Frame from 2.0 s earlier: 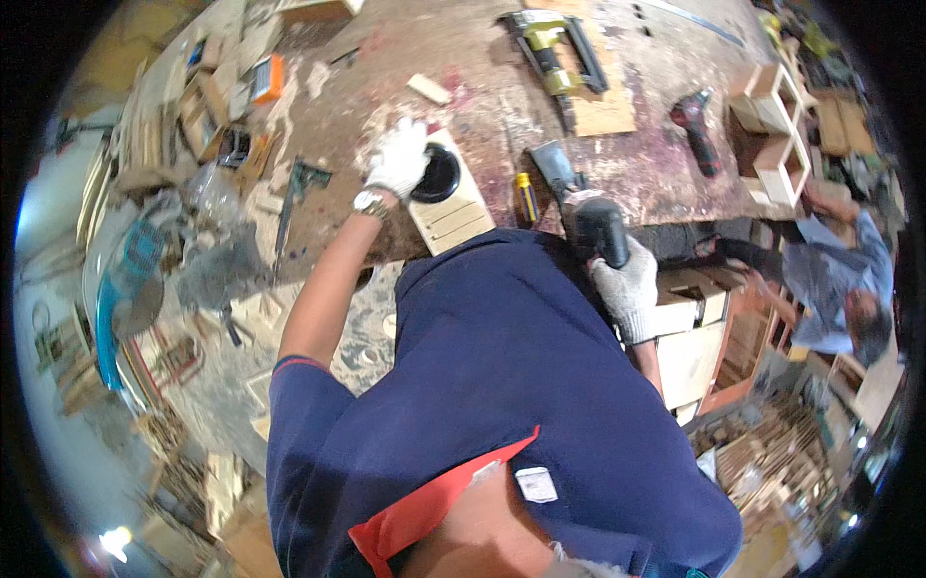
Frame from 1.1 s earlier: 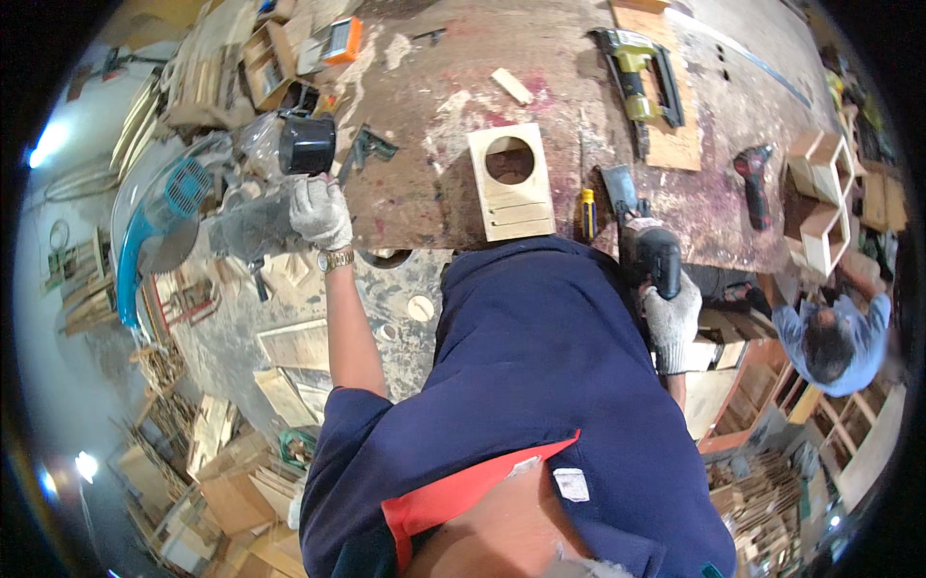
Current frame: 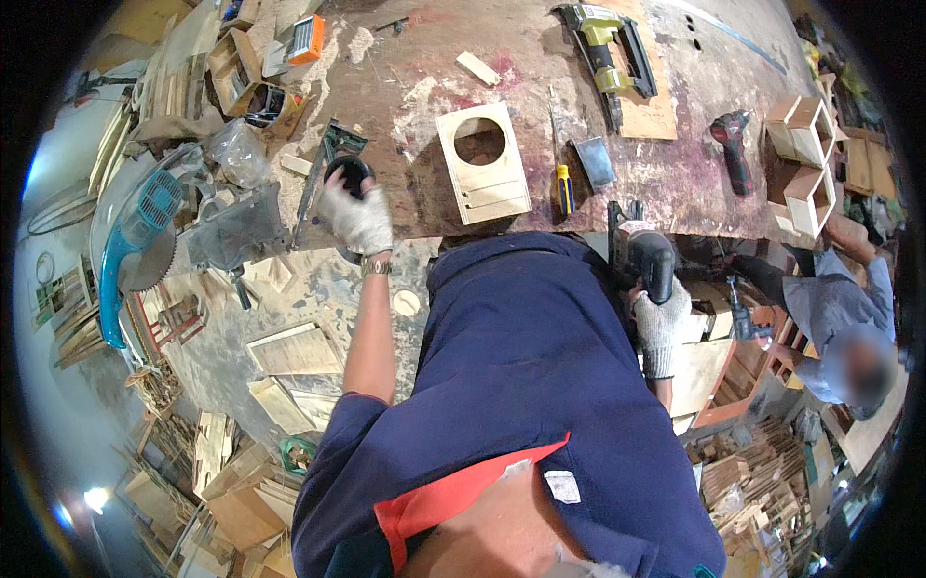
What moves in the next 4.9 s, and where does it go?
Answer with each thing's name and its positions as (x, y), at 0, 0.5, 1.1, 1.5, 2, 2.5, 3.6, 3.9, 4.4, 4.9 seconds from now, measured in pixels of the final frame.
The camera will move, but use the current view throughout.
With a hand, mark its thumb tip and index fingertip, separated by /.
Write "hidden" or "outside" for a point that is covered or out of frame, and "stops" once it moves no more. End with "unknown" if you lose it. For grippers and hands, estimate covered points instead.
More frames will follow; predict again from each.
wooden box with round hole: (483, 162) (489, 179) (503, 177) (505, 177) (507, 177) (508, 174) (491, 188) stops
dark electric jigsaw: (642, 256) (634, 267) (580, 261) (566, 239) (562, 225) (558, 224) (571, 222) (572, 221) (547, 212) (544, 213)
left hand: (376, 176)/(338, 170) (455, 155)/(519, 145) (514, 227)/(470, 151) (512, 220)/(473, 157) (518, 217)/(472, 156) (510, 210)/(473, 154) (452, 159)/(437, 154) (269, 115)/(265, 120) (256, 108)/(250, 115) (279, 109)/(272, 108)
right hand: (637, 289)/(644, 287) (632, 307)/(640, 298) (599, 320)/(608, 290) (585, 296)/(587, 260) (578, 274)/(583, 246) (569, 273)/(578, 244) (586, 257)/(599, 233) (579, 254)/(602, 227) (548, 251)/(562, 230) (537, 247)/(554, 239)

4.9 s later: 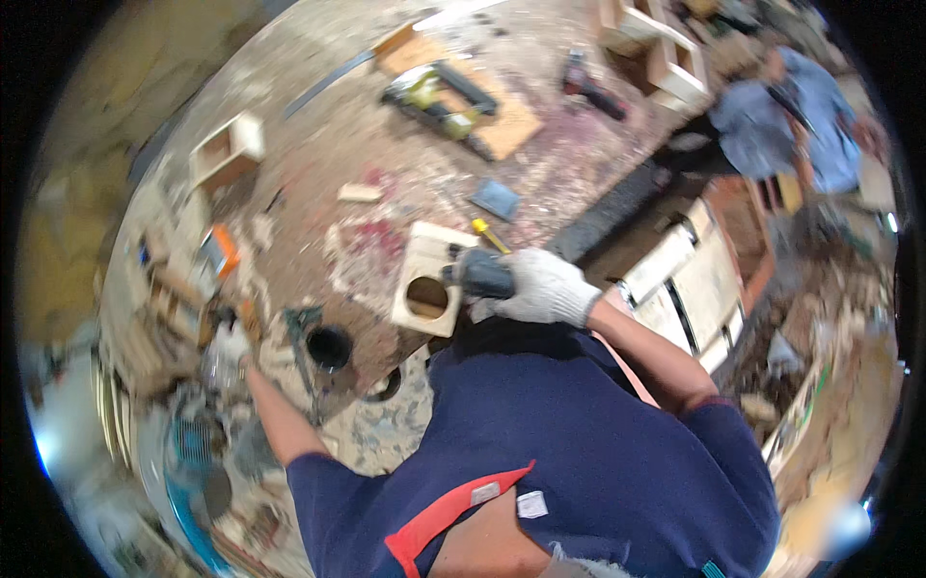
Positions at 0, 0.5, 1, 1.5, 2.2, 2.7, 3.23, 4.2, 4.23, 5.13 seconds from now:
dark electric jigsaw: (482, 273) (492, 270) (482, 273) (480, 278) (480, 277) (479, 277) (482, 278) (500, 277) (499, 276) (491, 275)
small blue T-shaped tool: hidden hidden (329, 213) (547, 126) stops
small thin dark metal tool: (275, 199) (275, 199) (275, 199) (275, 199) (381, 141) (483, 104) hidden hidden hidden hidden
left hand: (236, 318)/(231, 320) (230, 318)/(227, 315) (334, 224)/(331, 219) (511, 124)/(499, 111) (287, 206)/(271, 197) (489, 107)/(484, 103) (383, 213)/(374, 211) (421, 262)/(425, 276) stops
right hand: (495, 303)/(505, 285) (521, 290)/(515, 264) (508, 299)/(505, 269) (491, 312)/(500, 288) (493, 312)/(503, 288) (487, 315)/(497, 294) (505, 309)/(509, 276) (531, 301)/(528, 281) (531, 301)/(528, 281) (524, 303)/(520, 285)

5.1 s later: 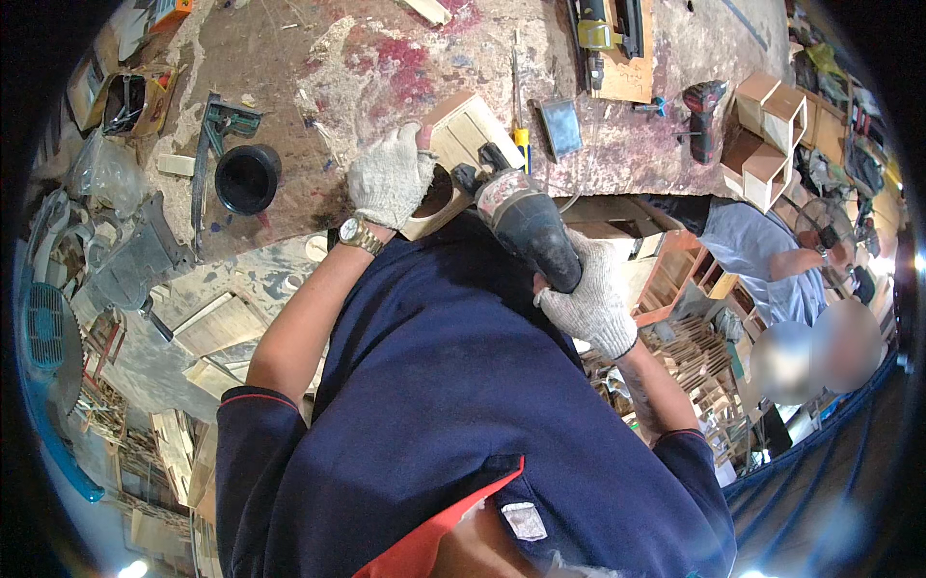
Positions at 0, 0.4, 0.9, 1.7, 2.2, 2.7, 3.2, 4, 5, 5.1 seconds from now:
wooden box with round hole: (449, 162) (452, 160) (450, 162) (449, 160) (446, 154) (443, 155) (441, 155) (437, 153) stops
dark electric jigsaw: (519, 218) (521, 215) (522, 210) (518, 206) (514, 202) (512, 197) (510, 193) (504, 187) (490, 176) (487, 175)
left hand: (429, 130)/(413, 142) (428, 131)/(414, 137) (431, 130)/(417, 134) (429, 131)/(417, 138) (428, 148)/(417, 138) (428, 158)/(418, 129) stops
right hand: (539, 278)/(542, 252) (541, 280)/(542, 245) (541, 271)/(544, 241) (540, 267)/(543, 230) (533, 269)/(535, 233) (532, 266)/(535, 221) (529, 266)/(537, 211) (523, 261)/(532, 202) (510, 251)/(518, 203) (507, 253)/(514, 205)

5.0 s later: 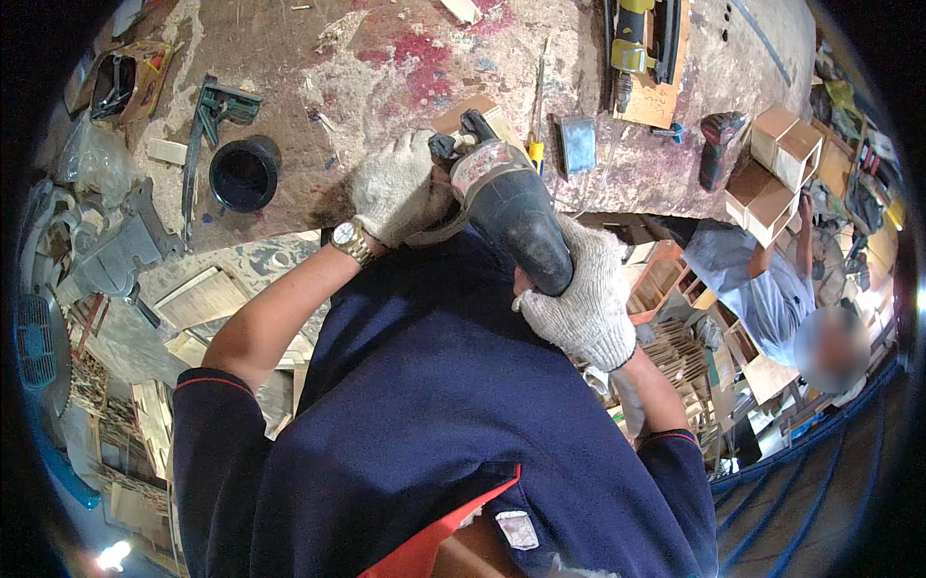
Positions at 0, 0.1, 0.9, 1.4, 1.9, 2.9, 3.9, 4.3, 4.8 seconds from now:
dark electric jigsaw: (506, 202) (503, 200) (526, 237) (576, 300) (568, 274) (547, 241) (550, 234) stops
left hand: (440, 170)/(430, 140) (439, 170)/(433, 144) (431, 165)/(419, 125) (422, 154)/(417, 119) (452, 125)/(432, 120) (454, 130)/(431, 127) (455, 171)/(434, 124) (473, 198)/(437, 128) (471, 197)/(434, 136)
right hand: (518, 283)/(531, 233) (516, 285)/(527, 234) (541, 303)/(549, 267) (582, 372)/(597, 335) (569, 348)/(583, 315) (551, 290)/(560, 271) (557, 290)/(567, 263) (557, 283)/(567, 256) (551, 292)/(562, 260)

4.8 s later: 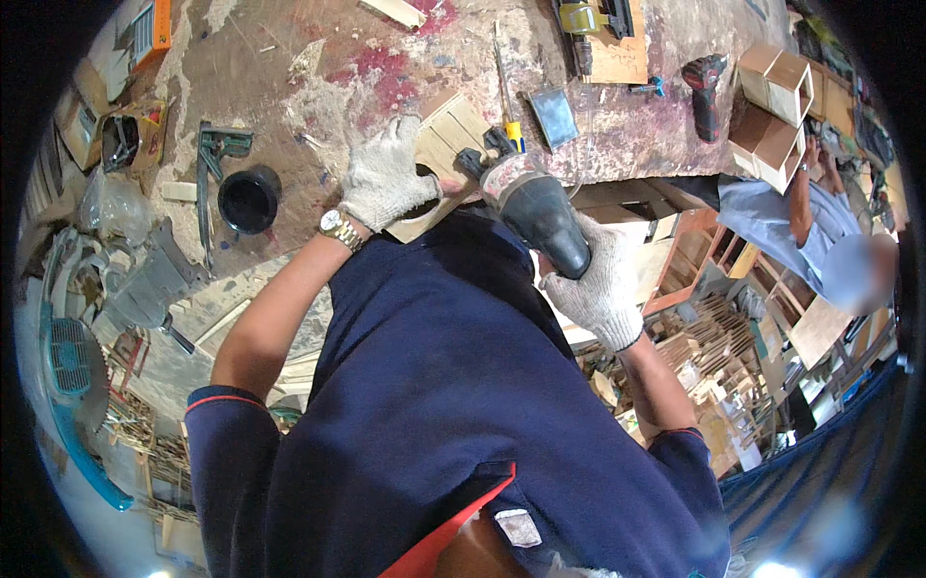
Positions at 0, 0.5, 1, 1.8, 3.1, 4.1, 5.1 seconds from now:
dark electric jigsaw: (528, 204) (521, 202) (519, 201) (524, 189) (519, 177) (509, 170) (500, 157)
left hand: (458, 186)/(413, 137) (456, 190)/(413, 139) (449, 187)/(412, 139) (433, 176)/(415, 122) (428, 174)/(417, 122) (420, 162)/(417, 123) (435, 185)/(425, 140)
right hand: (545, 263)/(553, 230) (537, 273)/(546, 236) (531, 271)/(549, 221) (543, 253)/(553, 219) (542, 244)/(556, 198) (529, 231)/(535, 198) (521, 222)/(528, 188)

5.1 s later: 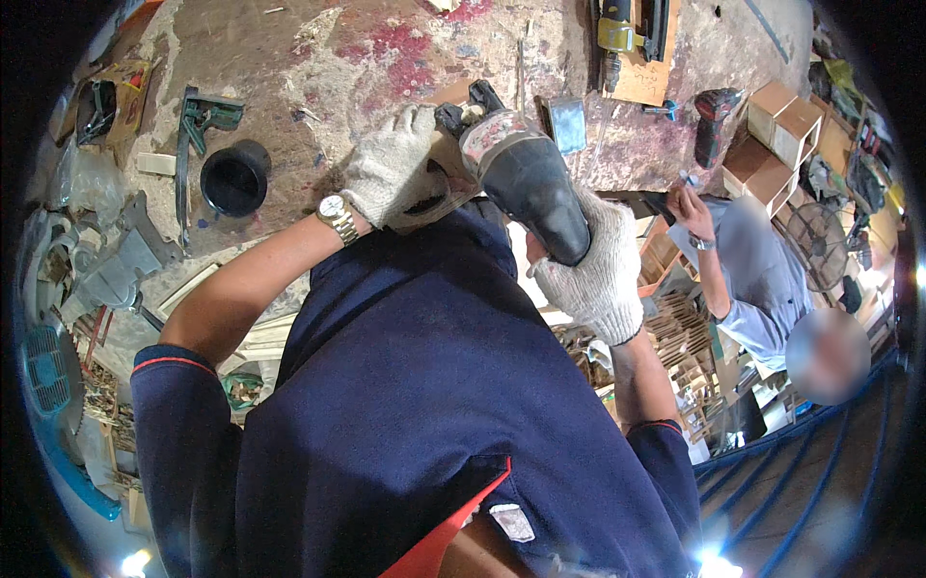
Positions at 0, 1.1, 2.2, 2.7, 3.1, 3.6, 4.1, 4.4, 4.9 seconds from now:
wooden box with round hole: (438, 156) (441, 147) (430, 121) (265, 95) (345, 94) (355, 82) (270, 75) (278, 59) (267, 81)
dark electric jigsaw: (521, 173) (521, 510) (689, 309) (674, 223) (641, 179) (644, 187) (653, 199) stops
left hand: (433, 177)/(430, 129) (410, 98)/(398, 73) (447, 171)/(408, 158) (246, 162)/(255, 144) (301, 126)/(309, 108) (387, 124)/(354, 125) (348, 137)/(308, 135) (348, 104)/(320, 122) (318, 118)/(270, 124)
right hand: (533, 243)/(544, 209) (602, 278)/(613, 243) (634, 242)/(641, 231) (659, 190)/(652, 171) (641, 157)/(632, 154) (633, 164)/(630, 170) (644, 175)/(661, 192) (667, 178)/(698, 192) (594, 156)/(628, 136)

